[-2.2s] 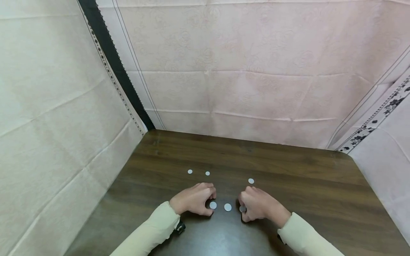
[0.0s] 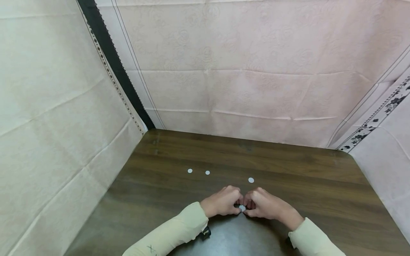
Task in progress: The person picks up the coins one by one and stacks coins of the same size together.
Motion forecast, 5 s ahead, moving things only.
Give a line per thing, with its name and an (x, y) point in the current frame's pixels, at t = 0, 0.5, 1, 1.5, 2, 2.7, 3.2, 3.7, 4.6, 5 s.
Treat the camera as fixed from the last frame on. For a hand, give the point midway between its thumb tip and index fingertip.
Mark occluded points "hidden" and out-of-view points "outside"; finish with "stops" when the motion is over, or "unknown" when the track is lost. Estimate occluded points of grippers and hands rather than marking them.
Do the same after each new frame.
medium silver coin: (251, 180) (251, 180) (251, 180) (251, 180) (250, 180) (250, 180) (250, 180) (251, 181) (252, 187) (252, 192)
right hand: (243, 210) (250, 197) (253, 185) (252, 182) (251, 181) (252, 183) (252, 182) (253, 184) (254, 189) (255, 195)

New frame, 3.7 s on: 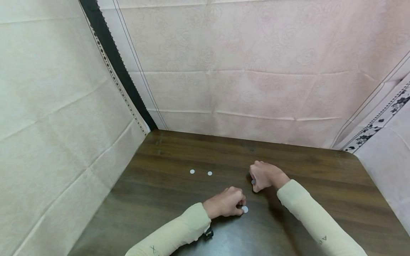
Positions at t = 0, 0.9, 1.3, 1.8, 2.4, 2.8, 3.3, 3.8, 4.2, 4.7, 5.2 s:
medium silver coin: (254, 182) (255, 188) (255, 193) (254, 202) (249, 208) (247, 208) stops
right hand: (256, 185) (257, 190) (258, 196) (257, 203) (253, 209) (251, 211) (248, 211) stops

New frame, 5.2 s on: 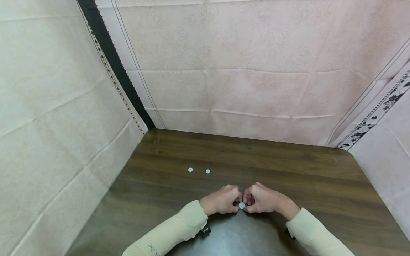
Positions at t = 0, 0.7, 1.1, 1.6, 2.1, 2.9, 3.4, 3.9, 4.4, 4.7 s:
left hand: (236, 206) (232, 199) (217, 188) (197, 176) (189, 173) stops

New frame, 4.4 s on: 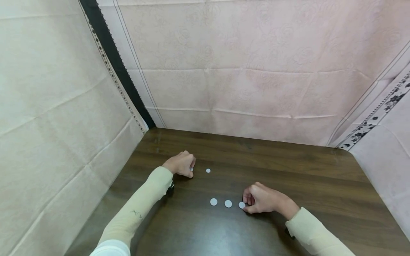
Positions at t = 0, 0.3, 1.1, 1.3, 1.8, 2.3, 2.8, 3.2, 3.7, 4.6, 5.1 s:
small silver coin: (192, 169) (192, 170) (193, 179) (194, 182) (195, 189) (197, 196) (199, 199) stops
left hand: (189, 171) (189, 172) (192, 181) (192, 184) (193, 191) (194, 198) (196, 201) stops
right hand: (244, 208) (244, 208) (244, 208) (244, 207) (244, 208) (244, 207) (244, 207) (244, 207) (245, 207) (226, 186) (212, 176)

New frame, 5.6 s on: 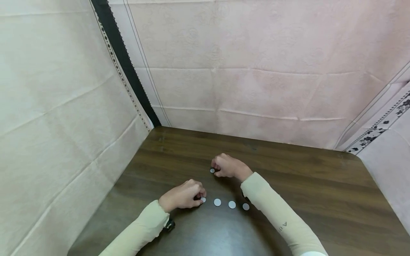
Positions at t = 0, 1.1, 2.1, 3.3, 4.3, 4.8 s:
small silver coin: (212, 170) (211, 170) hidden (215, 173) (214, 186) (213, 192)
right hand: (212, 171) (211, 172) (211, 173) (215, 176) (215, 188) (213, 195)

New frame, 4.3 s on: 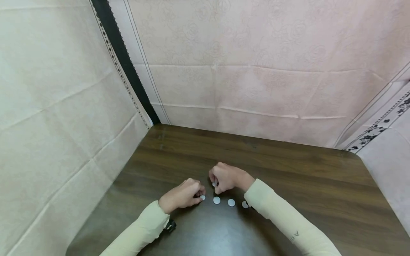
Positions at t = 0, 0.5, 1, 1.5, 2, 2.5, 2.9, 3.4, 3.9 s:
small silver coin: (214, 184) (213, 191) (210, 194) (206, 195) (205, 196) stops
right hand: (214, 186) (212, 193) (209, 196) (206, 197) stops

